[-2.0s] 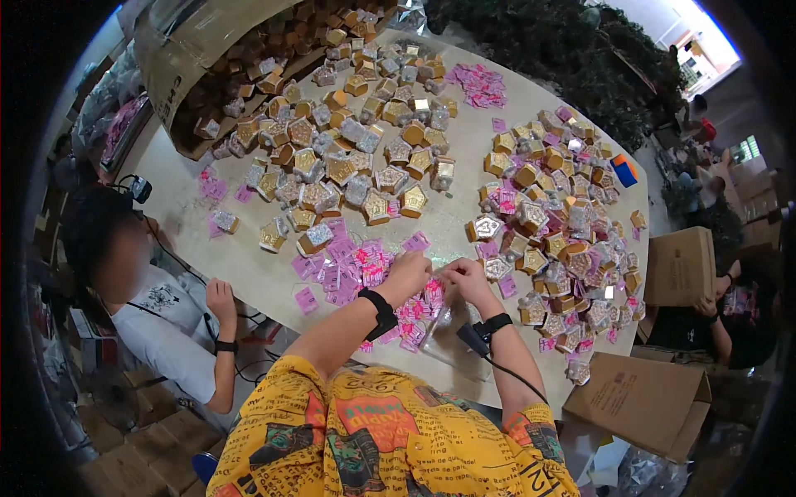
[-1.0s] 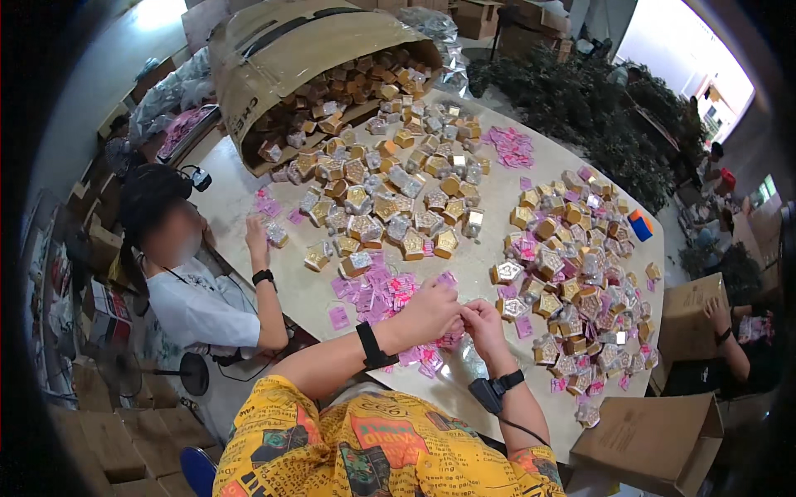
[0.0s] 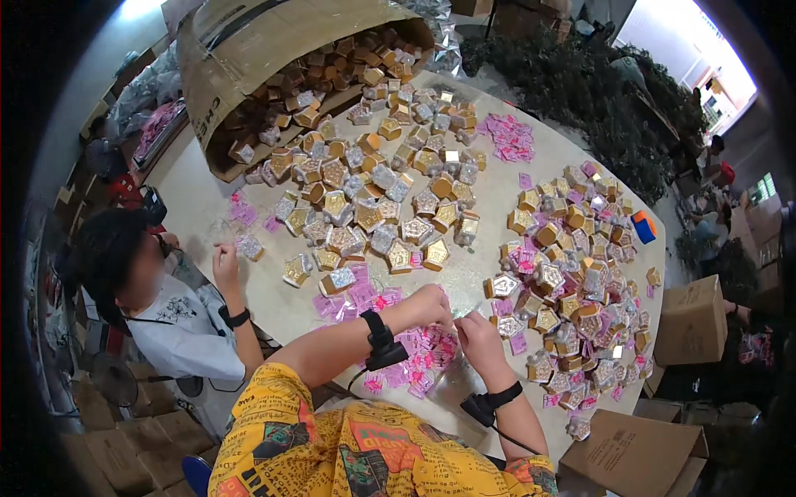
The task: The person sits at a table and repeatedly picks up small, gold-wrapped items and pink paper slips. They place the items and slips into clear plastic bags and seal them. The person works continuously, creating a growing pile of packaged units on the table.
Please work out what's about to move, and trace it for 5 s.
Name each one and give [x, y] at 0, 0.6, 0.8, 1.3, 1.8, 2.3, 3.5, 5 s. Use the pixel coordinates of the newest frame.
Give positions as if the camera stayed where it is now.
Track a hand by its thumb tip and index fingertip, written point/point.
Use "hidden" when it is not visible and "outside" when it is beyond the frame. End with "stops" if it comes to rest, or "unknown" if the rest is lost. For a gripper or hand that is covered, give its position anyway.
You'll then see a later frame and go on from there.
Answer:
gold and silver pentagonal ornament: [435, 255] [440, 270] [442, 276] [446, 292] [447, 302] [448, 304] [455, 310] hidden
left hand: [447, 324]/[447, 322] [455, 265]/[445, 245] [447, 261]/[442, 243] [430, 303]/[445, 277] [425, 320]/[445, 300] [426, 323]/[449, 306] [436, 330]/[454, 312] [415, 310]/[420, 300]
right hand: [458, 329]/[460, 327] [476, 317]/[476, 313] [476, 321]/[478, 318] [473, 309]/[475, 307] [466, 324]/[471, 326] [470, 327]/[474, 328] [475, 332]/[474, 335] [484, 372]/[491, 365]

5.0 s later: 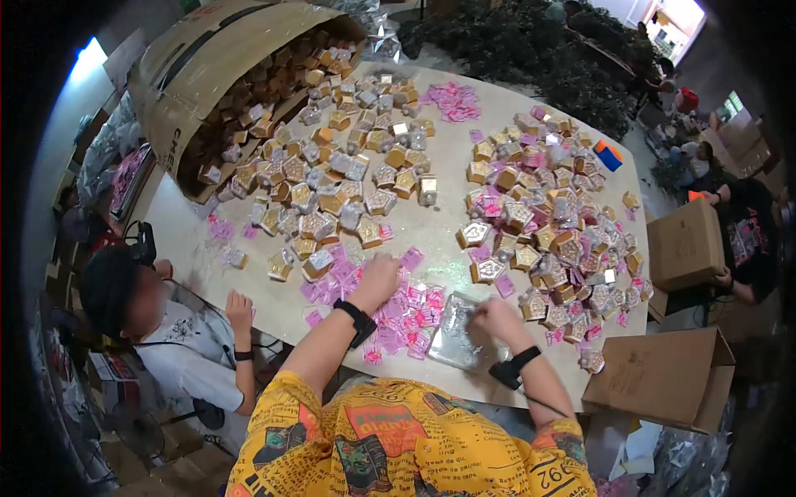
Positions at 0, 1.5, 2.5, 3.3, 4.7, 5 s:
pink paper tag: hidden [415, 301] [447, 301] hidden [440, 302] [445, 271]
left hand: [395, 277]/[398, 267] [414, 292]/[416, 288] [447, 298]/[449, 291] [468, 299]/[467, 295] [437, 294]/[433, 293] [431, 285]/[429, 291]
right hand: [477, 322]/[483, 314] [461, 328]/[464, 329] [471, 327]/[477, 327] [484, 310]/[487, 300] [442, 298]/[443, 300] [444, 296]/[445, 293]

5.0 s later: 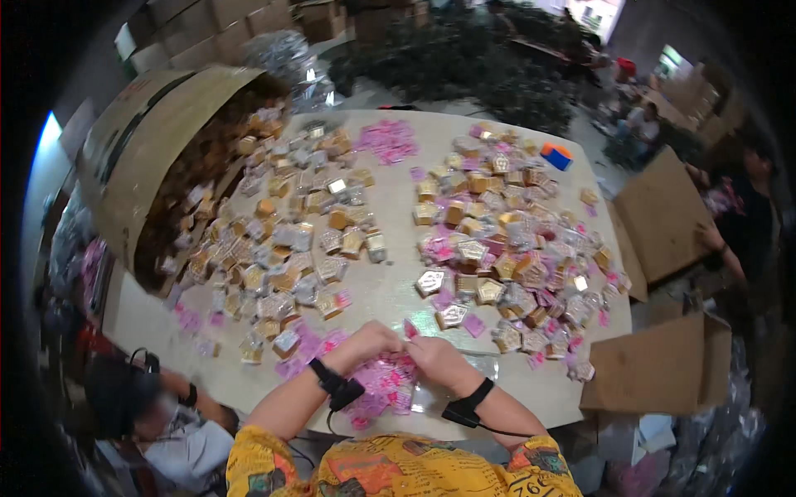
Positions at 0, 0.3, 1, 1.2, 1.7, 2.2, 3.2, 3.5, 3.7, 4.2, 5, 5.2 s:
gold and silver pentagonal ornament: [376, 246] [376, 246] [375, 278] [377, 292] [387, 305] [387, 306] [488, 272] hidden hidden hidden hidden hidden
pink paper tag: [409, 331] [426, 321] [415, 301] [406, 310] hidden hidden hidden hidden hidden hidden hidden hidden
pink paper tag: hidden hidden hidden hidden hidden hidden hidden hidden hidden [402, 353] [396, 363] [401, 370]
left hand: [398, 346]/[399, 352] [393, 290]/[390, 270] [367, 268]/[370, 258] [365, 283]/[374, 276] [374, 296]/[381, 290] [382, 299]/[380, 289] [397, 326]/[393, 316] [388, 351]/[389, 338] [402, 342]/[401, 332] [400, 347]/[393, 349] [389, 356]/[387, 355] [406, 358]/[403, 355]
right hand: [413, 356]/[414, 353] [424, 342]/[422, 333] [420, 309]/[421, 306] [410, 317]/[412, 314] [415, 327]/[419, 323] [418, 329]/[418, 325] [507, 283]/[507, 283] [464, 359]/[464, 345] [444, 374]/[443, 365] [435, 370]/[437, 364] stops

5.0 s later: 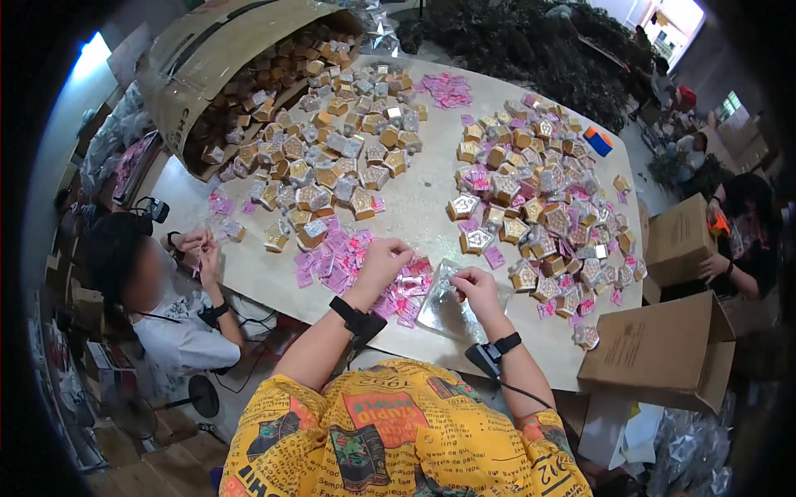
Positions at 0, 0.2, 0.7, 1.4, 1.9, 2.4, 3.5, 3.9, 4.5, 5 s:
gold and silver pentagonal ornament: [362, 204] [362, 204] [362, 204] [362, 204] [362, 204] [362, 204] [374, 209] [381, 211] [386, 221] [389, 222]
pink paper tag: [415, 263] [419, 272] [423, 285] [426, 284] [422, 280] [420, 276] hidden hidden hidden hidden
left hand: [411, 253]/[409, 255] [426, 259]/[424, 259] [440, 265]/[444, 268] [436, 264]/[439, 259] [423, 258]/[425, 254] [415, 263]/[418, 255] [378, 211]/[371, 200] [379, 229]/[375, 196] [371, 242]/[384, 210] [375, 238]/[392, 213]
right hand: [454, 280]/[453, 281] [454, 278]/[453, 279] [455, 277]/[458, 275] [445, 264]/[443, 265] [440, 258]/[436, 256] [424, 264]/[423, 266] [423, 250]/[426, 248] [417, 216]/[418, 214] [412, 227]/[416, 226] [419, 233]/[422, 232]

